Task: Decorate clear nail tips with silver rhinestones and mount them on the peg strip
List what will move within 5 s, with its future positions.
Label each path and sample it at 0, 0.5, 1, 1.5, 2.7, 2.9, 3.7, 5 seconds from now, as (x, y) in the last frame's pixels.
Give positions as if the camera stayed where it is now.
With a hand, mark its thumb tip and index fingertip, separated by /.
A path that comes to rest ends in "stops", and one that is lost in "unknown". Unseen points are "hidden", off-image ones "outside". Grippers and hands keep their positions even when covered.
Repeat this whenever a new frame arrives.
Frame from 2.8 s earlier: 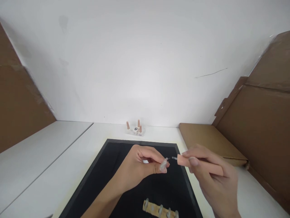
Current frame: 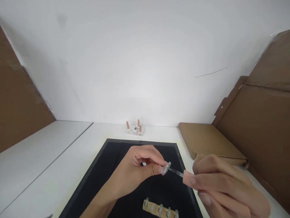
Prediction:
peach-handled gel brush: (213, 194) (214, 195) (212, 183) (207, 182) (208, 194) (203, 176) (205, 174) (213, 183)
clear nail tip on metal peg: (166, 168) (168, 169) (168, 173) (169, 174) (169, 168) (168, 171) (168, 172) (167, 173)
left hand: (167, 168)/(170, 170) (168, 166)/(172, 169) (168, 171)/(172, 174) (169, 171)/(172, 175) (168, 168)/(169, 170) (168, 170)/(169, 171) (167, 170)/(169, 172) (166, 172)/(169, 177)
right hand: (196, 181)/(187, 183) (196, 183)/(187, 185) (197, 174)/(190, 176) (195, 175)/(187, 176) (194, 179)/(187, 184) (192, 171)/(184, 172) (193, 172)/(185, 171) (196, 175)/(191, 177)

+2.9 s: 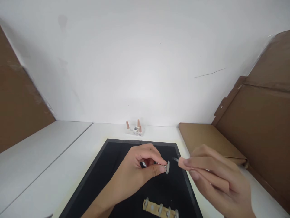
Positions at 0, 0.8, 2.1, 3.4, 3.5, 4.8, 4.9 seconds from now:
peach-handled gel brush: (201, 172) (202, 170) (210, 178) (198, 169) (199, 170) (197, 174) (197, 175)
clear nail tip on metal peg: (168, 168) (167, 169) (166, 170) (164, 153) (164, 153) (167, 157) (167, 158)
left hand: (167, 167)/(168, 168) (166, 167)/(168, 170) (165, 170)/(168, 173) (162, 154)/(169, 160) (162, 154)/(169, 160) (163, 156)/(170, 163) (163, 156)/(171, 163)
right hand: (190, 168)/(182, 169) (191, 168)/(184, 168) (194, 171)/(189, 173) (187, 171)/(179, 166) (187, 171)/(178, 166) (189, 171)/(178, 169) (190, 171)/(178, 170)

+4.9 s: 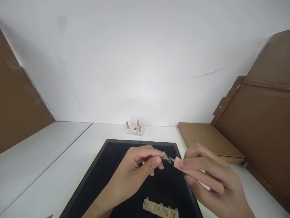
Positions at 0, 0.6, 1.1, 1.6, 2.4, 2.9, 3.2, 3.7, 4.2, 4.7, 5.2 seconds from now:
peach-handled gel brush: (196, 174) (196, 177) (205, 174) (195, 180) (194, 170) (193, 178) (193, 172) (197, 176) (192, 168) (197, 174) (190, 167)
clear nail tip on metal peg: (166, 157) (167, 157) (161, 154) (162, 154) (161, 159) (163, 155) (163, 159) (162, 156) (163, 161) (162, 154) (162, 153)
left hand: (162, 156)/(170, 162) (163, 156)/(170, 165) (158, 152)/(166, 156) (159, 152)/(164, 156) (160, 154)/(164, 161) (159, 150)/(165, 157) (159, 152)/(166, 162) (157, 150)/(165, 158) (157, 153)/(167, 162) (158, 151)/(163, 157) (158, 151)/(164, 156)
right hand: (189, 170)/(177, 169) (186, 169)/(178, 177) (192, 169)/(182, 172) (186, 176)/(176, 178) (186, 165)/(179, 167) (187, 172)/(177, 179) (185, 166)/(176, 169) (186, 170)/(178, 174) (186, 165)/(178, 167) (186, 168)/(178, 167) (184, 163)/(174, 163)

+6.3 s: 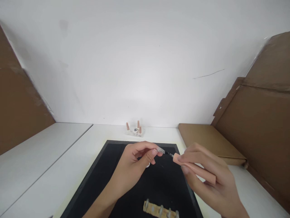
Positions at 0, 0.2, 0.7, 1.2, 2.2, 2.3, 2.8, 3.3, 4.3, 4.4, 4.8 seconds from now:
peach-handled gel brush: (192, 167) (195, 167) (197, 169) (195, 169) (191, 174) (192, 170) (192, 174) (190, 177) stops
left hand: (158, 149)/(162, 154) (157, 150)/(161, 154) (153, 146)/(159, 155) (154, 147)/(158, 153) (157, 148)/(160, 151) (157, 149)/(160, 153) (157, 150)/(161, 152) (157, 152)/(160, 153) stops
right hand: (185, 162)/(178, 164) (185, 163)/(179, 163) (186, 167)/(183, 165) (185, 167)/(181, 165) (184, 169)/(173, 169) (184, 165)/(174, 163) (184, 169)/(173, 168) (184, 170)/(173, 169) (182, 170)/(172, 171) (185, 169)/(174, 170) (184, 171)/(174, 172)

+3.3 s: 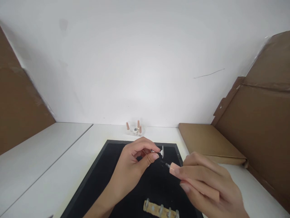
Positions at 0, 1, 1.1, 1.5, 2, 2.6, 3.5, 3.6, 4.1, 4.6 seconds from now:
peach-handled gel brush: (191, 180) (189, 182) (193, 180) (191, 181) (192, 180) (193, 171) (191, 172) (190, 171) (189, 180) (186, 173)
clear nail tip on metal peg: (162, 152) (162, 152) (162, 153) (162, 153) (159, 150) (157, 150) (157, 150) (158, 152) (157, 149) (159, 152)
left hand: (158, 154)/(160, 155) (158, 152)/(161, 155) (157, 153)/(161, 155) (157, 154)/(161, 156) (154, 150)/(158, 152) (155, 149)/(160, 151) (158, 149)/(160, 150) (158, 150)/(161, 151) (160, 147)/(162, 150) (164, 150)/(164, 154)
right hand: (185, 173)/(174, 172) (183, 173)/(172, 174) (185, 172)/(174, 173) (184, 174)/(174, 175) (184, 173)/(174, 174) (185, 167)/(176, 164) (185, 168)/(174, 167) (184, 167)/(175, 165) (185, 173)/(174, 174) (181, 169)/(171, 169)

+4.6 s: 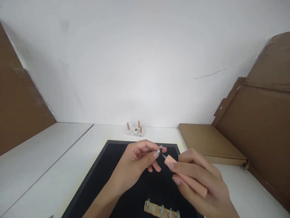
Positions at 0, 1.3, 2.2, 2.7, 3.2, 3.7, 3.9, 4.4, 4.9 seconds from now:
peach-handled gel brush: (184, 173) (187, 187) (198, 175) (195, 177) (196, 181) (195, 178) (190, 176) (189, 178) (201, 167)
clear nail tip on metal peg: (158, 152) (159, 149) (161, 162) (163, 162) (163, 162) (161, 159) (163, 160) (161, 161) (159, 156)
left hand: (163, 150)/(163, 154) (163, 147)/(164, 152) (157, 158)/(163, 168) (157, 156)/(165, 164) (157, 157)/(165, 164) (160, 157)/(164, 163) (165, 161)/(164, 166) (166, 162)/(163, 169) (161, 159)/(161, 163)
right hand: (179, 169)/(169, 169) (180, 181)/(168, 182) (186, 173)/(179, 171) (185, 173)/(178, 174) (186, 174)/(178, 175) (185, 172)/(177, 172) (183, 172)/(173, 172) (182, 172)/(173, 173) (191, 162)/(183, 161)

